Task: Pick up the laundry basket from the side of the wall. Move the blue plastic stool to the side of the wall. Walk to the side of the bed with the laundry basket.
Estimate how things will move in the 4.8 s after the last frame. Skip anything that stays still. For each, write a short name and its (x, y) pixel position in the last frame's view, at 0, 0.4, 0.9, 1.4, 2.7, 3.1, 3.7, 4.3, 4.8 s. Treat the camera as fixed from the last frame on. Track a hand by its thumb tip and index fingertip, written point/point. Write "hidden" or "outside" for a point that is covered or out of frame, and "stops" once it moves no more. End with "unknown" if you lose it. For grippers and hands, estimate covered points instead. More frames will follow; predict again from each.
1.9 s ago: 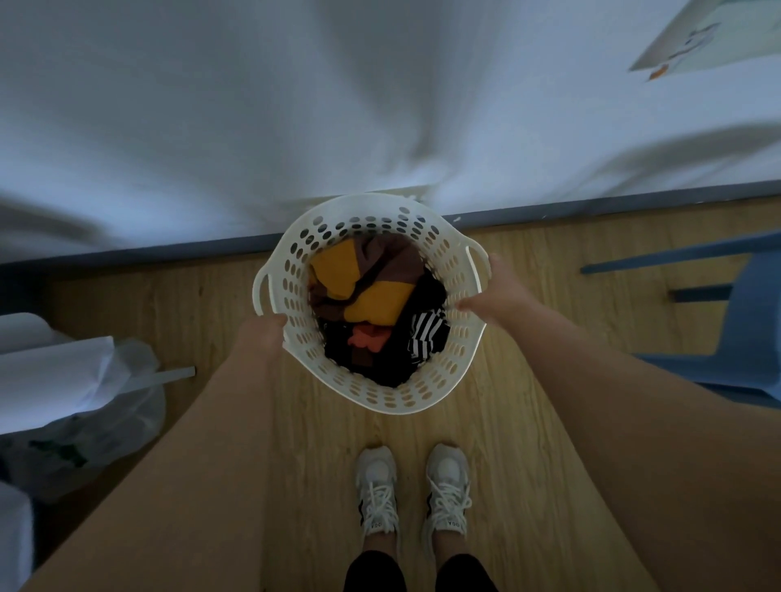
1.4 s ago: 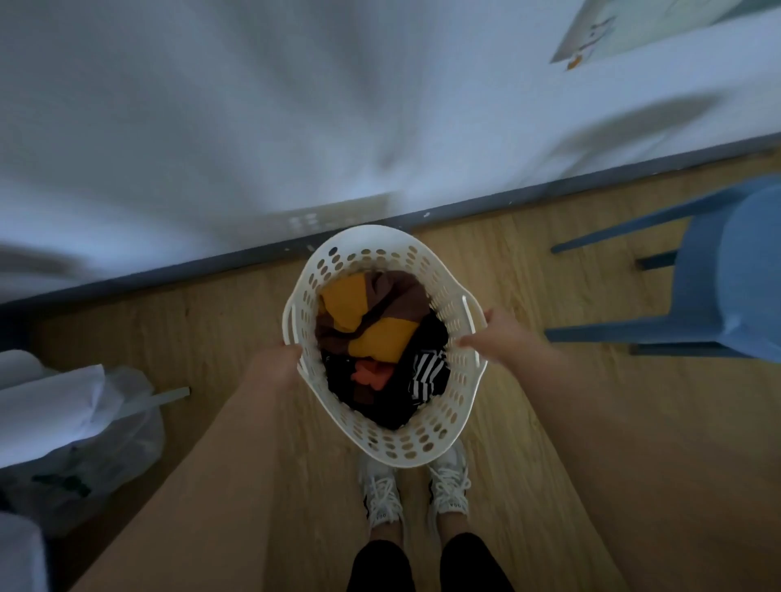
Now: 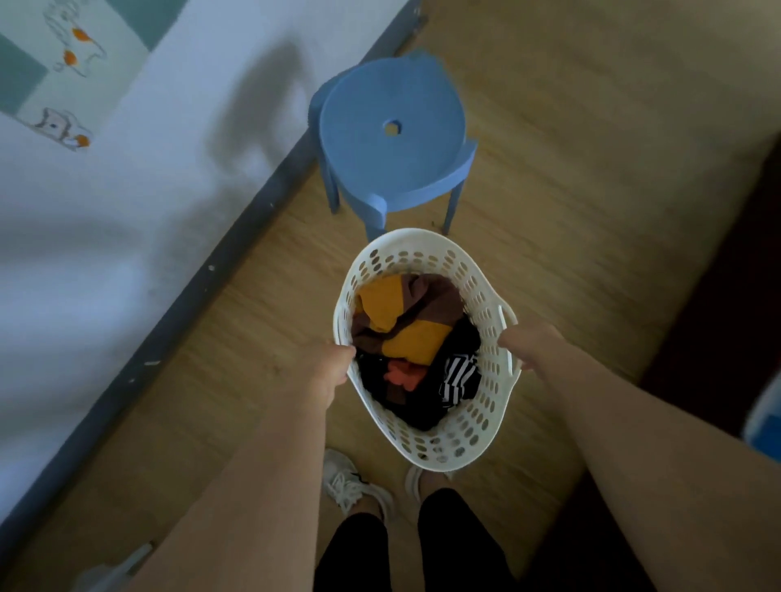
white laundry basket with clothes: (422, 349) (461, 326) (467, 316) (458, 325) (458, 325) (458, 325) (467, 319) (464, 315) (543, 227)
blue plastic stool: (392, 137) (392, 137) (392, 137) (392, 137) (334, 77) stops
left hand: (353, 351)/(352, 348) (410, 315)/(411, 314) (421, 293)/(396, 290) (379, 192)/(368, 208) (305, 113)/(310, 132) (341, 156)/(337, 176) (414, 268)/(409, 275) (425, 257)/(420, 261) (505, 48)/(509, 51)
right hand: (502, 339)/(506, 341) (552, 317)/(558, 324) (556, 303)/(574, 304) (476, 177)/(493, 172) (388, 94)/(415, 52) (429, 126)/(452, 118) (572, 301)/(592, 293) (570, 315)/(570, 325) outside

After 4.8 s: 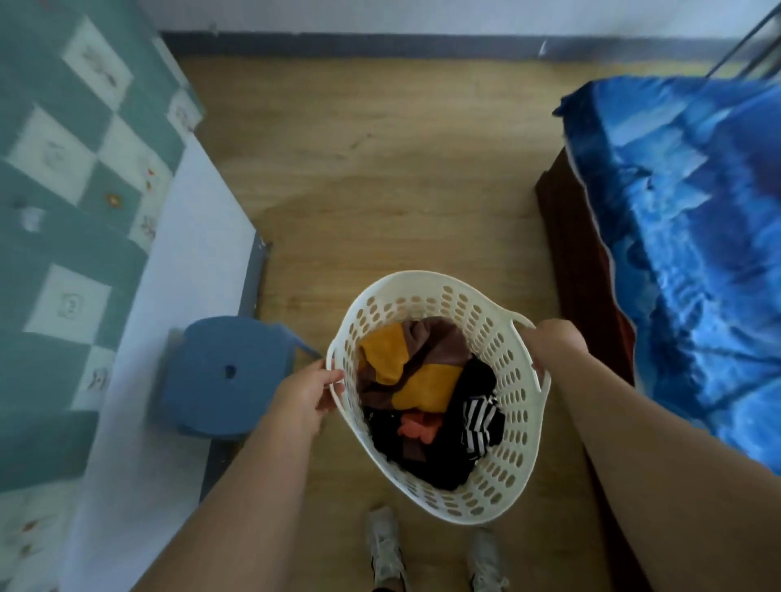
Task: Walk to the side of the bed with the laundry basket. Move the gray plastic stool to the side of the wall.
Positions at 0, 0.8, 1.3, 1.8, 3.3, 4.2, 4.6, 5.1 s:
white laundry basket with clothes: (434, 397) (460, 194) (468, 96) (508, 23) outside (733, 72) (708, 104) (709, 101)
left hand: (342, 376)/(345, 362) (388, 97)/(389, 106) unknown
right hand: (529, 337)/(529, 354) (571, 96)/(569, 95) outside outside outside outside outside/(776, 78) outside

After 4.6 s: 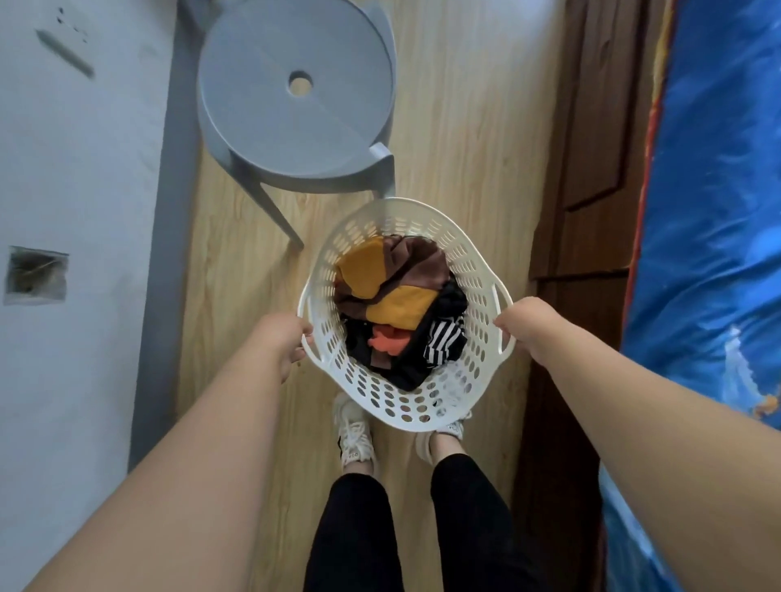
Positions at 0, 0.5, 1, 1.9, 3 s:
white laundry basket with clothes: (404, 314) (410, 312) (424, 343) stops
gray plastic stool: (300, 93) (300, 93) (300, 93) outside outside
left hand: (306, 332)/(307, 325) (310, 287)/(293, 279) (297, 149)/(287, 182) (152, 8)/(150, 10) outside
right hand: (497, 322)/(506, 323) (510, 277)/(519, 255) (384, 113)/(413, 108) outside outside

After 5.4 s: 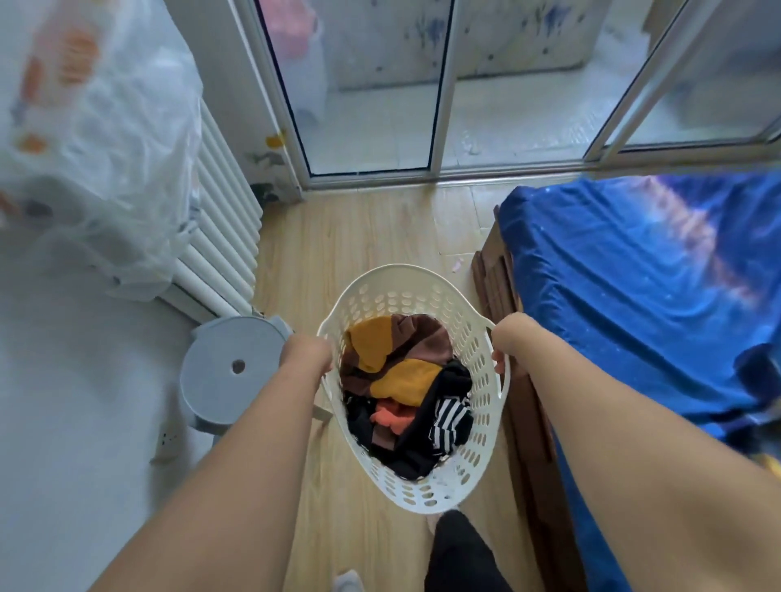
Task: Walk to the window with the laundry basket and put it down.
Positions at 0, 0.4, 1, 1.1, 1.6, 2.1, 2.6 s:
white laundry basket with clothes: hidden (416, 256) (380, 142) (375, 132) (326, 129) (300, 170) (303, 171)

